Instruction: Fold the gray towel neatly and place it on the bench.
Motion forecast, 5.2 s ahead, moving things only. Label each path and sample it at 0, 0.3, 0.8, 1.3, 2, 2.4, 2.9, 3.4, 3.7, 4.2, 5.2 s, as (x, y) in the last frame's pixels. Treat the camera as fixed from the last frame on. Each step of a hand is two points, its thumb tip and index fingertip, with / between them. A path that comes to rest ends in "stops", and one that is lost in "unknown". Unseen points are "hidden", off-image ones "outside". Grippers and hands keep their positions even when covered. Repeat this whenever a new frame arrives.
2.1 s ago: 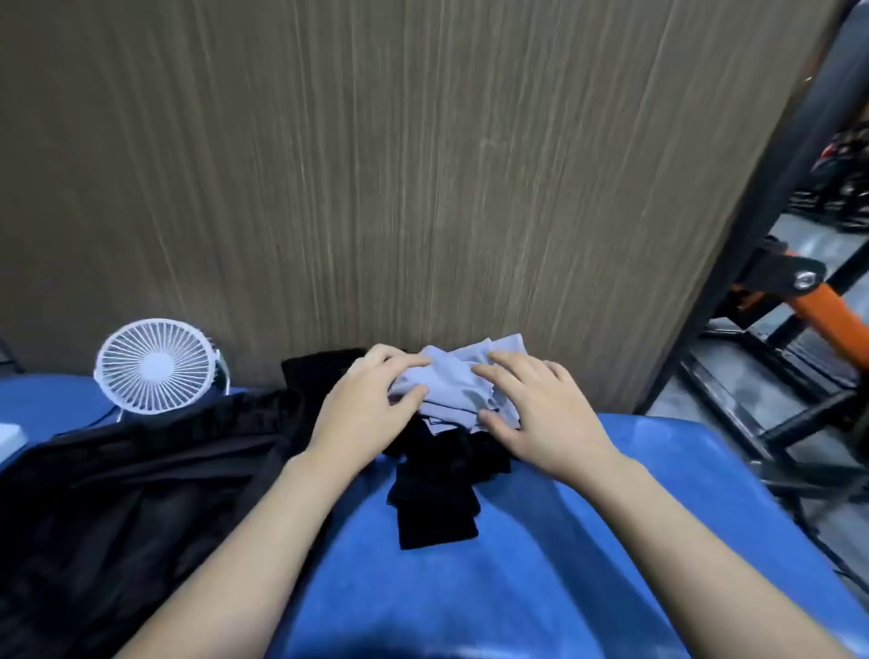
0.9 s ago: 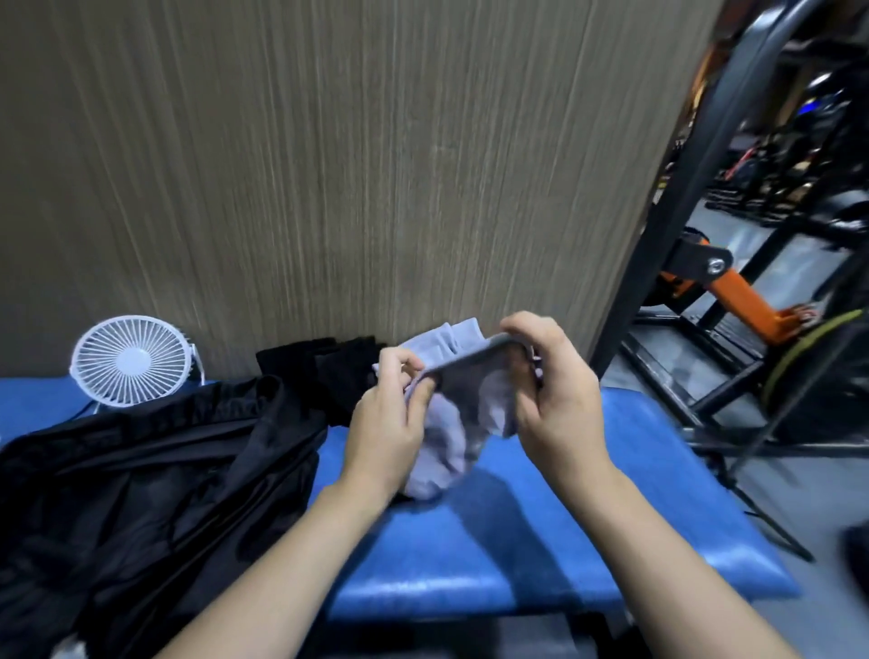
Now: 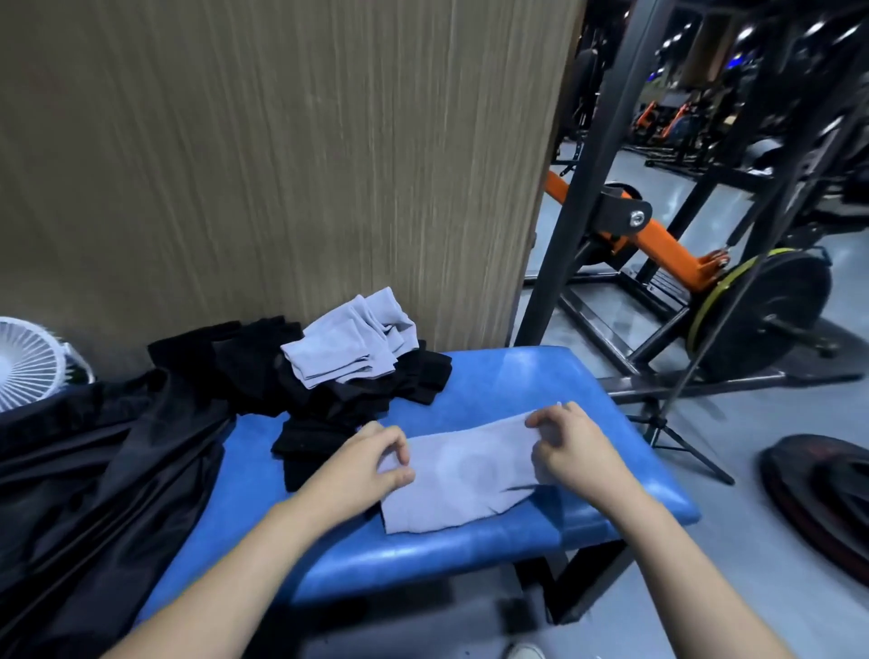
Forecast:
gray fabric sleeve: (464, 474) (471, 472) (458, 479) (418, 486) (437, 484) (441, 481) (432, 483) (433, 480) (464, 475) (534, 470) (545, 467)
left hand: (411, 476)/(404, 464) (411, 476)/(414, 454) (398, 466)/(412, 437) (397, 464)/(408, 432) (422, 460)/(423, 425) (423, 497)/(425, 436) (435, 496)/(425, 434) (437, 504)/(429, 440) (464, 499)/(459, 436) (537, 493)/(521, 434) (322, 366)/(316, 358)
right hand: (546, 446)/(527, 427) (567, 456)/(536, 438) (496, 437)/(470, 404) (428, 467)/(409, 431) (447, 463)/(438, 429) (459, 484)/(451, 445) (438, 479)/(439, 427) (441, 486)/(447, 429) (471, 482)/(476, 427) (540, 479)/(535, 428) (430, 422)/(430, 397)

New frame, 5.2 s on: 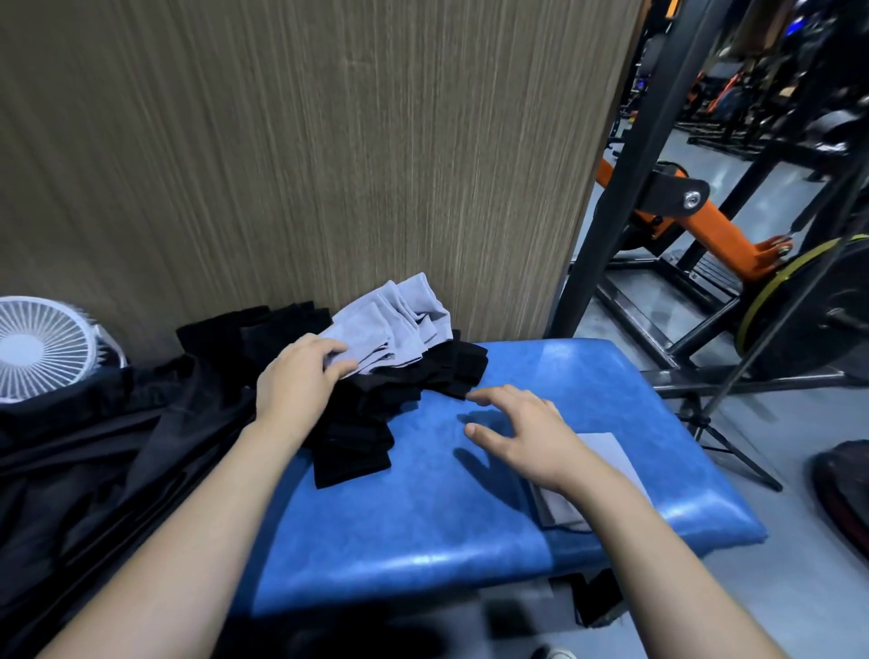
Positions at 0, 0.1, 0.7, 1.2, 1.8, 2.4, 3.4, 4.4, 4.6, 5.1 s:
gray fabric sleeve: (375, 333) (374, 334) (351, 345) (316, 380) (368, 423) (408, 486) (406, 489) (395, 497) (379, 507) (364, 516)
left hand: (352, 356)/(346, 347) (349, 349)/(344, 349) (314, 337)/(313, 358) (255, 355)/(269, 374) (276, 409)/(314, 397) (328, 494)/(353, 485) (332, 500)/(342, 467) (348, 518)/(364, 479) (349, 515)/(361, 469) (325, 474)/(341, 446)
right hand: (468, 422)/(467, 393) (456, 422)/(457, 395) (384, 389)/(412, 344) (360, 393)/(382, 400) (425, 410)/(422, 382) (460, 463)/(459, 424) (462, 506)/(450, 455) (399, 455)/(399, 414) (354, 477)/(360, 431) (342, 489)/(344, 452)

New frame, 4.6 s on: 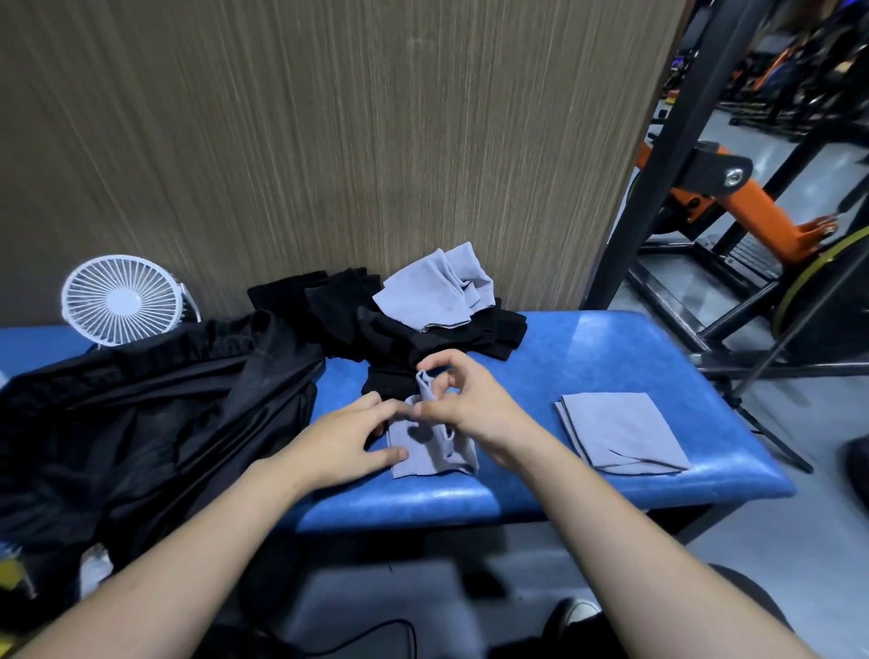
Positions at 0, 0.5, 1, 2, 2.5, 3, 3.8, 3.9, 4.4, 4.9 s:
gray fabric sleeve: (436, 442) (419, 450) (422, 436) (419, 449) (430, 430) (482, 417) (631, 411) (632, 414) (626, 420) (626, 420)
left hand: (408, 449)/(417, 412) (386, 414)/(400, 391) (402, 433)/(404, 396) (405, 434)/(411, 406) (410, 413)/(410, 394) (454, 397)/(456, 381) (596, 418)/(592, 380) (600, 422)/(597, 385) (614, 416)/(612, 375) (604, 432)/(596, 382)
right hand: (416, 414)/(420, 376) (405, 425)/(405, 395) (444, 446)/(441, 415) (441, 438)/(424, 380) (462, 411)/(450, 385) (507, 402)/(495, 390) (639, 405)/(636, 388) (641, 408)/(636, 389) (614, 403)/(618, 374) (605, 414)/(609, 384)

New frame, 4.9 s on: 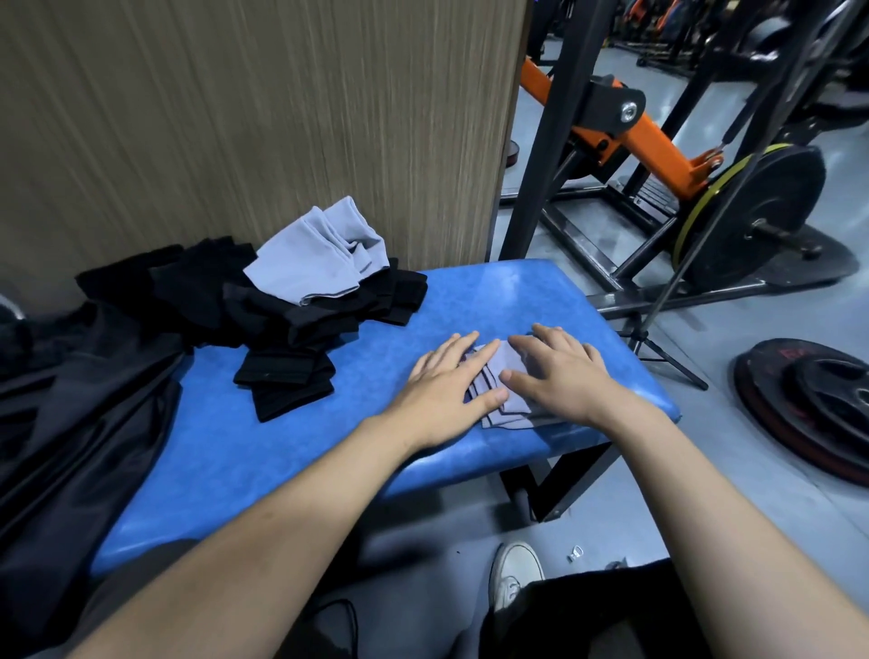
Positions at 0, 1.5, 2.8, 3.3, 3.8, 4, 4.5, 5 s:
gray fabric sleeve: (304, 258) (304, 259) (247, 345) (278, 409) (306, 426) (307, 429) (328, 427) (300, 435)
left hand: (502, 388)/(495, 336) (317, 298)/(300, 272) (176, 343)/(192, 332) (152, 409)/(153, 347) (188, 448)/(205, 429) (194, 454)/(206, 431) (211, 452)/(230, 438) (200, 443)/(225, 435)
right hand: (503, 369)/(510, 336) (319, 287)/(321, 269) (302, 367)/(323, 355) (324, 384)/(336, 353) (355, 399)/(369, 366) (379, 417)/(376, 381) (407, 379)/(393, 382) (307, 380)/(290, 364)

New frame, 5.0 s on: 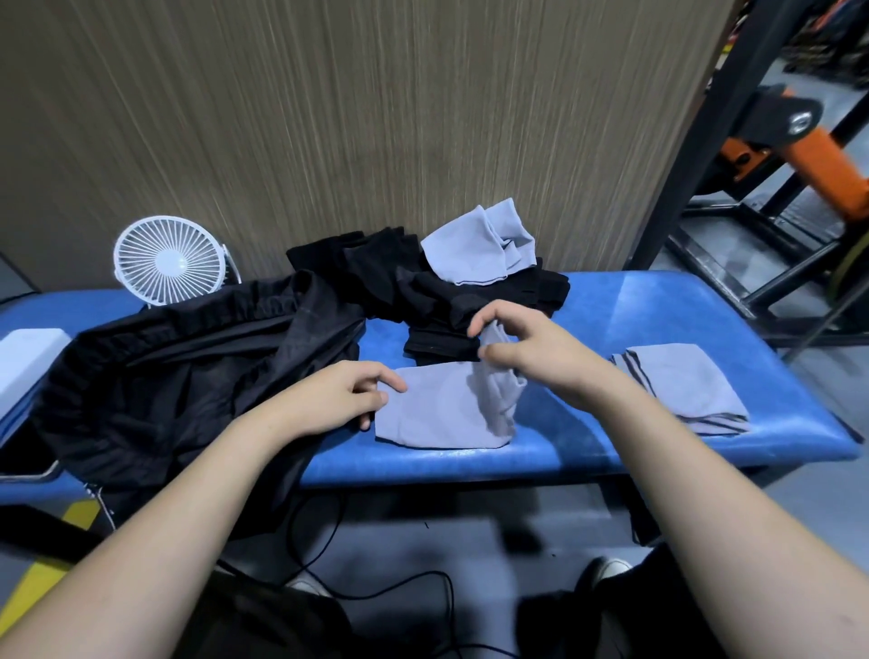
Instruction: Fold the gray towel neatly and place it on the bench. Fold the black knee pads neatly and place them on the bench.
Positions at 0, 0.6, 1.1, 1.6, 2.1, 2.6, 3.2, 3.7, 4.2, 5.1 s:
gray fabric sleeve: (459, 404) (425, 422) (421, 406) (421, 406) (428, 396) (566, 347) (722, 369) (715, 369) (698, 371) (698, 371)
black knee pad: (451, 300) (451, 300) (451, 300) (451, 300) (451, 300) (451, 300) (451, 300) (451, 300) (451, 300) (468, 305)
left hand: (383, 395)/(403, 392) (401, 388)/(380, 400) (389, 391)/(381, 394) (388, 387)/(378, 388) (389, 382)/(405, 380) (507, 345)/(522, 336) (652, 376)/(659, 353) (654, 377)/(655, 355) (628, 370)/(625, 351) (447, 298)/(449, 293)
right hand: (487, 353)/(475, 337) (398, 396)/(399, 357) (450, 404)/(434, 388) (453, 407)/(439, 378) (464, 402)/(432, 373) (594, 350)/(583, 335) (729, 378)/(719, 354) (705, 348)/(707, 336) (674, 351)/(666, 345) (486, 319)/(488, 292)

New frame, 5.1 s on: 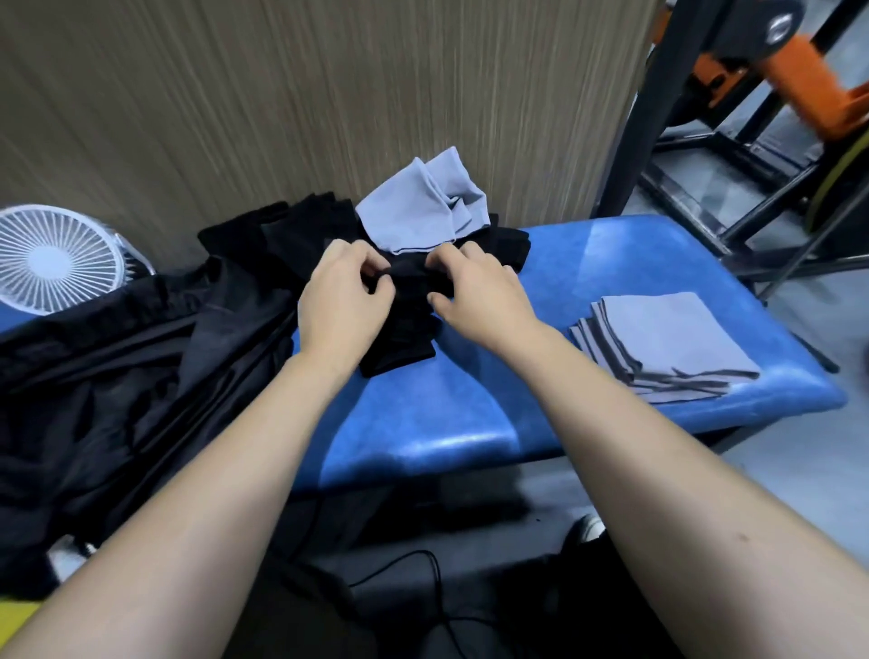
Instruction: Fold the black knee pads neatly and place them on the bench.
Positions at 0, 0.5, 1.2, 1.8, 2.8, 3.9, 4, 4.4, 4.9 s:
black knee pad: (411, 279) (388, 276) (380, 296) (386, 275) (390, 353) (378, 413) (376, 419) (371, 432) (390, 421)
left hand: (382, 275)/(384, 269) (328, 272)/(332, 262) (355, 331)/(350, 289) (352, 320)/(343, 296) (300, 360)/(282, 354) (328, 414)/(331, 383) (326, 412)/(332, 382) (318, 384)/(322, 378) (354, 417)/(353, 389)
right hand: (432, 294)/(432, 262) (452, 290)/(446, 264) (434, 302)/(387, 276) (421, 278)/(404, 269) (490, 304)/(468, 300) (367, 376)/(359, 371) (349, 389)/(341, 381) (316, 411)/(290, 373) (383, 422)/(377, 399)

